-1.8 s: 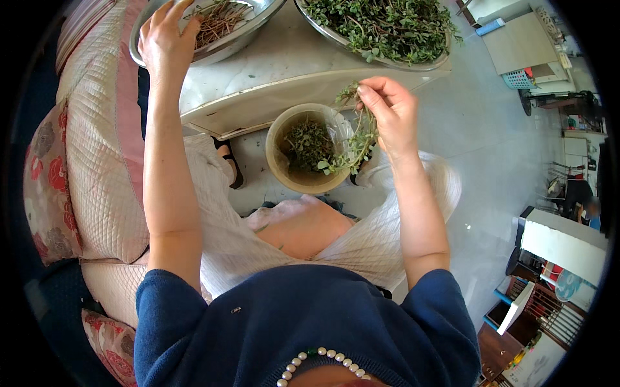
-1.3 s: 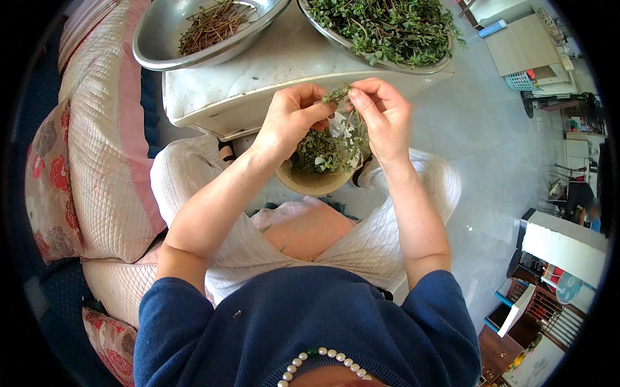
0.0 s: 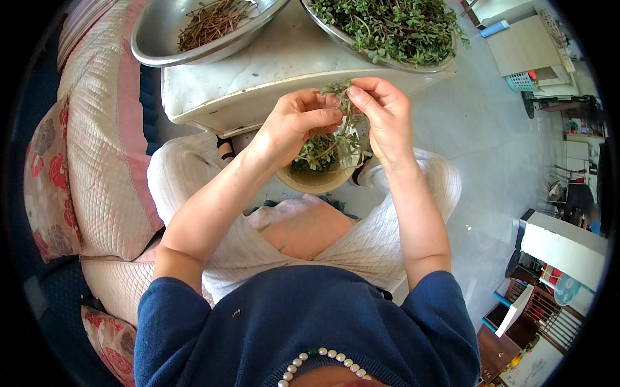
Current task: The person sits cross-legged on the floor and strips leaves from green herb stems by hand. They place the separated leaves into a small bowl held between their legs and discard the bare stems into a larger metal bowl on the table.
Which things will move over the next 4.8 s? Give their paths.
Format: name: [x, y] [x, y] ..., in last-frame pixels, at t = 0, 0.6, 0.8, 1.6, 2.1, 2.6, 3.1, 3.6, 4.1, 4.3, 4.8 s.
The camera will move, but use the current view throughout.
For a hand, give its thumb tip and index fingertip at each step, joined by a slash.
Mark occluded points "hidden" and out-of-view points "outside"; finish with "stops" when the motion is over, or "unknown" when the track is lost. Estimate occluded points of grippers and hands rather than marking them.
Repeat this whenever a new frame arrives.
leafy green herb sprig: [347, 118] [347, 109] [349, 109] [342, 127] [336, 127] [338, 130] [342, 127] [355, 121] [352, 116] stops
left hand: [336, 114]/[337, 107] [329, 106]/[326, 108] [330, 109]/[327, 107] [324, 109]/[323, 103] [330, 117]/[334, 117] [333, 124]/[335, 117] [333, 126]/[337, 124] [343, 133]/[345, 136] [331, 124]/[333, 127] [322, 120]/[327, 119] [332, 123]/[333, 111]
right hand: [351, 90]/[351, 86] [351, 93]/[355, 80] [356, 93]/[357, 82] [342, 114]/[346, 109] [342, 117]/[342, 114] [342, 123]/[344, 122] [348, 122]/[352, 121] [362, 112]/[367, 111] [359, 109]/[363, 108] [361, 102]/[366, 101] [352, 104]/[356, 102]

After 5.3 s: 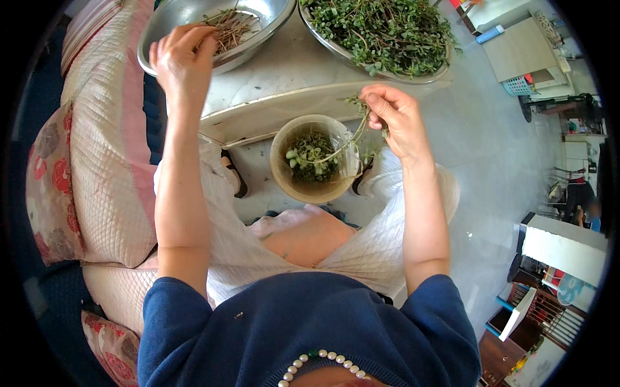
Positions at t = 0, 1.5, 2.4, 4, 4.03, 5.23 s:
leafy green herb sprig: [360, 131] [343, 145] [387, 136] [357, 129] [357, 129] [369, 118]
left hand: [210, 35]/[213, 30] [341, 129]/[350, 132] [319, 116]/[347, 109] [338, 150]/[353, 148] [339, 150]/[353, 149] [339, 140]/[343, 142]
right hand: [370, 97]/[364, 98] [363, 111]/[359, 99] [395, 99]/[384, 90] [377, 90]/[369, 88] [377, 90]/[368, 87] [390, 84]/[383, 78]

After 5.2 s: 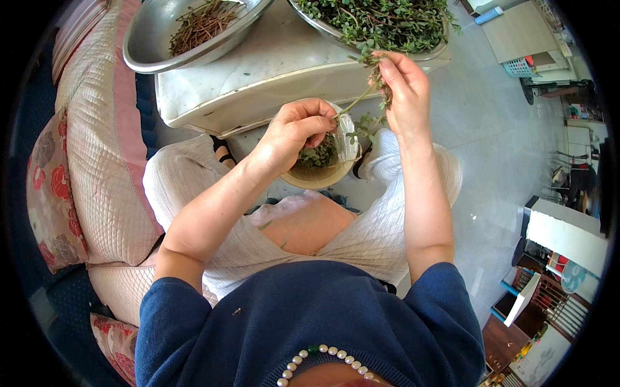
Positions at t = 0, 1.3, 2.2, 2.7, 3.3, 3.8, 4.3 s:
leafy green herb sprig: [362, 98] [380, 102] [370, 96] [371, 96] [378, 97] [374, 97] [371, 100]
left hand: [331, 122]/[336, 125] [339, 135]/[350, 120] [327, 135]/[337, 134] [343, 132]/[345, 127] [333, 120]/[341, 122] [331, 131]/[339, 133] [330, 130]/[341, 135]
right hand: [383, 61]/[375, 56] [418, 54]/[411, 52] [412, 48]/[405, 44] [409, 46]/[403, 43] [420, 47]/[413, 43] stops

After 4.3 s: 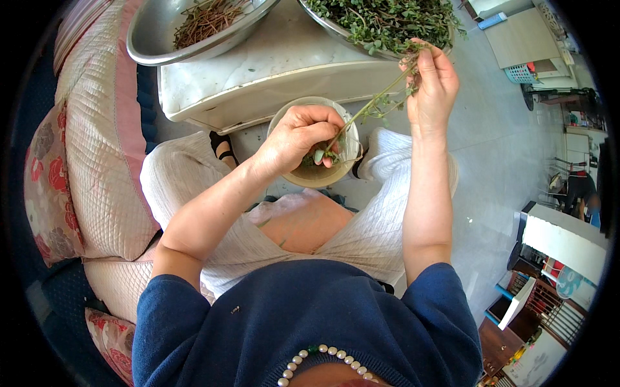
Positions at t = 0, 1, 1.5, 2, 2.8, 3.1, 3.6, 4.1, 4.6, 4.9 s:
leafy green herb sprig: [376, 101] [390, 87] [390, 93] [354, 100] [381, 83] [377, 83] [360, 77] [345, 85] [339, 91] [341, 97]
bare herb stem piece: hidden hidden hidden hidden [322, 133] [270, 15] hidden hidden hidden hidden
left hand: [334, 129]/[345, 134] [325, 123]/[331, 125] [328, 129]/[337, 124] [344, 106]/[349, 113] [328, 92]/[334, 98] [214, 5]/outside [291, 59]/[292, 50] [337, 94]/[339, 99] [331, 90]/[341, 91] [335, 93]/[349, 95]
right hand: [425, 50]/[416, 42] [433, 53]/[427, 45] [421, 52]/[416, 47] [365, 61]/[361, 61] [395, 53]/[389, 48] [394, 56]/[387, 51] [378, 59]/[374, 54] [356, 68]/[355, 63] stops

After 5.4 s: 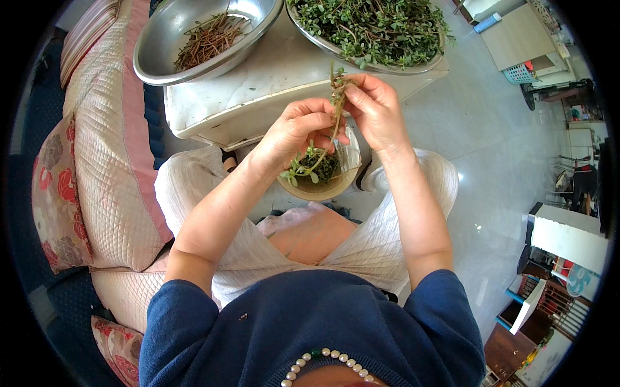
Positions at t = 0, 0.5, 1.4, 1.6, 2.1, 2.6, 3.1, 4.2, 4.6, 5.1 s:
leafy green herb sprig: [336, 118] [338, 116] [356, 115] [358, 115] [382, 108] [373, 103] [367, 100] [353, 95] [345, 96] [329, 94]
left hand: [335, 116]/[342, 120] [333, 112]/[333, 117] [345, 143]/[356, 141] [347, 140]/[352, 142] [337, 146]/[345, 149] [332, 137]/[354, 129] [336, 137]/[341, 142] [331, 128]/[340, 130] [320, 113]/[328, 112] [323, 108]/[326, 111]
right hand: [352, 85]/[343, 80] [346, 87]/[341, 82] [370, 76]/[364, 72] [374, 74]/[366, 68] [394, 67]/[390, 63] [390, 69]/[387, 65] [389, 68]/[386, 64] [371, 75]/[370, 69] [356, 82]/[356, 78] [340, 90]/[339, 86]

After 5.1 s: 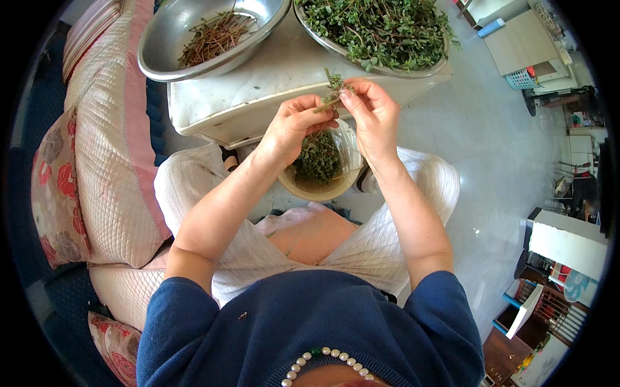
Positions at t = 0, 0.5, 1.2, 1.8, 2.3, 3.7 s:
leafy green herb sprig: [334, 95] [353, 86] hidden hidden hidden hidden
left hand: [328, 109]/[331, 112] [327, 102]/[333, 100] [201, 40]/[199, 22] [198, 43]/[199, 30] [204, 45]/[205, 30] [415, 15]/outside
right hand: [345, 91]/[345, 87] [364, 87]/[361, 79] [373, 50]/[374, 51] outside outside unknown

